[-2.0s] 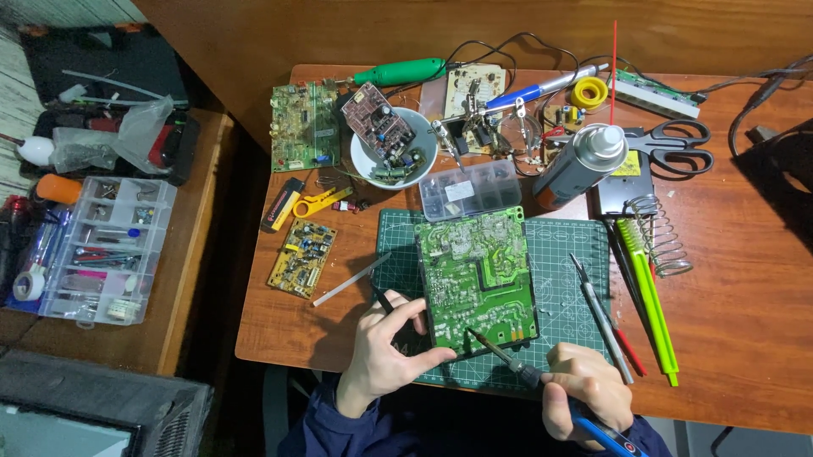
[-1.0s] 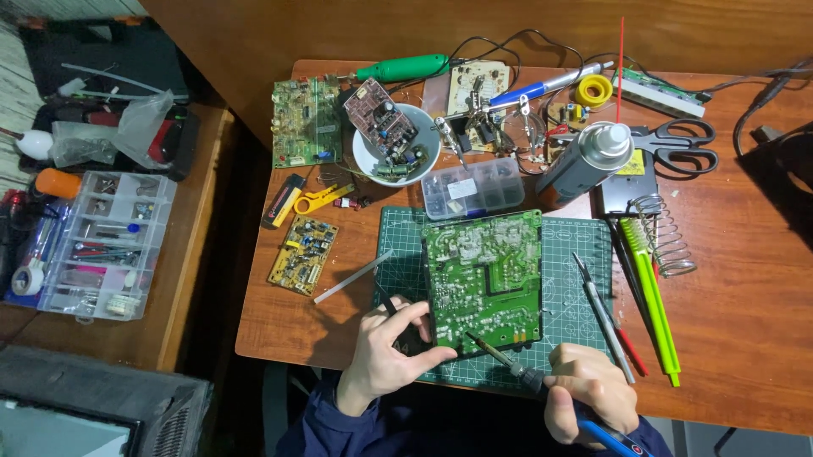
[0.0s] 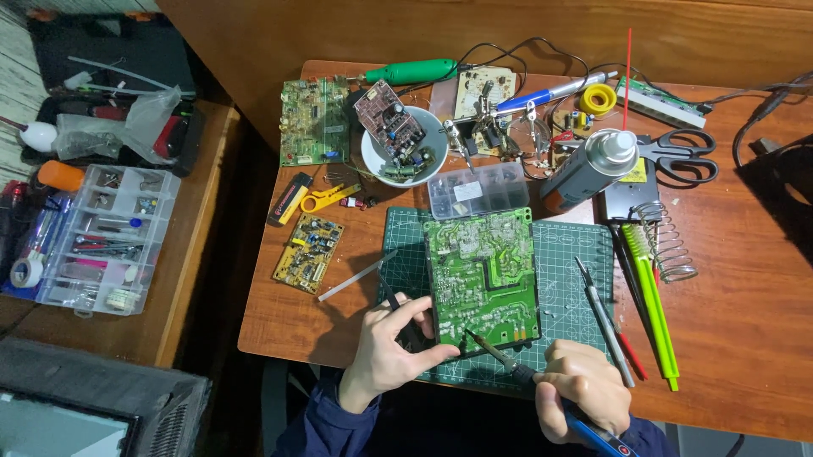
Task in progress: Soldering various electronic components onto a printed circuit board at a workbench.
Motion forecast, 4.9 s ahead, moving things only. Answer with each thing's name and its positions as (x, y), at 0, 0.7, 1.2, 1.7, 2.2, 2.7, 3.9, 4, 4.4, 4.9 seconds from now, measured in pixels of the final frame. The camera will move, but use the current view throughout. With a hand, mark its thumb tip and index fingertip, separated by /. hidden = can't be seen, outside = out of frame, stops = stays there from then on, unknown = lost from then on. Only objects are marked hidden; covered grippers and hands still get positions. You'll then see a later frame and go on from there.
right hand: (544, 377)/(539, 389) (559, 381)/(549, 390) (552, 369)/(549, 385) (556, 376)/(550, 387) (548, 382)/(540, 386) (549, 385)/(540, 389) (552, 384)/(544, 389) (550, 384)/(542, 389) (561, 386)/(549, 390) (566, 376)/(555, 388)

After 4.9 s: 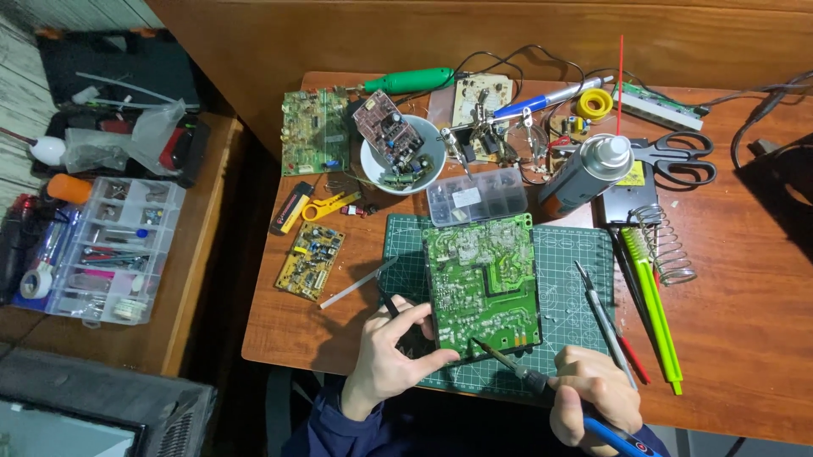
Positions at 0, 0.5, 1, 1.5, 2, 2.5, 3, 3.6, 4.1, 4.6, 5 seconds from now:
large green circuit board: (483, 287) (484, 287) (472, 274) (478, 274) (479, 274) (475, 274) stops
blue-handled soldering iron: (563, 400) (573, 401) (570, 381) (556, 391) (551, 389) (551, 392) (550, 394) stops
left hand: (455, 353)/(434, 308) (454, 352)/(433, 308) (437, 329)/(426, 296) (439, 330)/(425, 300) stops
right hand: (564, 381)/(554, 392) (576, 382)/(562, 390) (533, 378)/(556, 358) (532, 375)/(538, 374) (527, 371)/(537, 376) (527, 373)/(534, 375) (525, 377)/(534, 379) (521, 376)/(526, 380) stops

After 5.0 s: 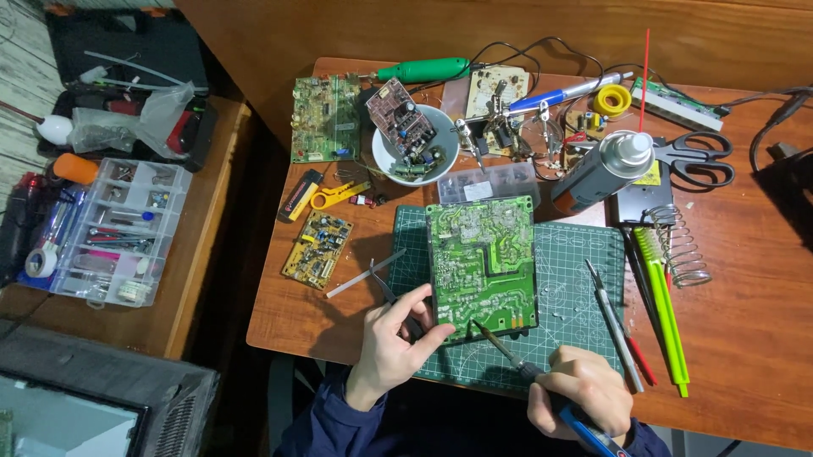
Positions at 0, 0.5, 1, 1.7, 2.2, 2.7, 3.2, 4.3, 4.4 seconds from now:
right hand: (532, 376)/(535, 378) (530, 376)/(536, 378) (528, 377)/(534, 379) (528, 378)/(535, 378) (527, 378)/(533, 377) (526, 378)/(535, 372) (515, 377)/(522, 374) (515, 382)/(522, 376) (520, 382)/(527, 378)

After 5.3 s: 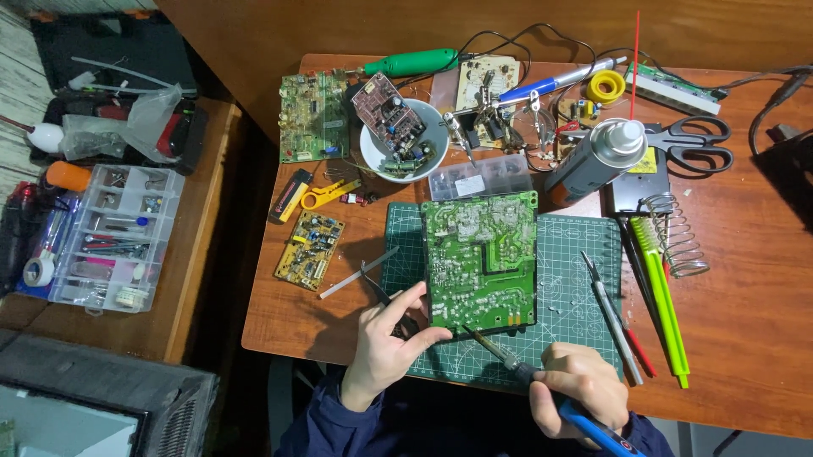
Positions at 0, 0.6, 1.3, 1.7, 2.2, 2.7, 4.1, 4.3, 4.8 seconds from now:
blue-handled soldering iron: (554, 396) (547, 395) (555, 399) (547, 399) (554, 401) (576, 388) (556, 365) stops
left hand: (447, 334)/(425, 283) (447, 333)/(424, 281) (445, 330)/(424, 280) (445, 329)/(424, 279) (442, 326)/(423, 281) (438, 317)/(423, 284) stops
right hand: (532, 378)/(536, 381) (525, 377)/(527, 381) (535, 378)/(537, 390) (524, 377)/(529, 385) (536, 382)/(537, 387) (557, 367)/(560, 372) (537, 346)/(542, 346) (546, 346)/(548, 348) (548, 346)/(549, 346)

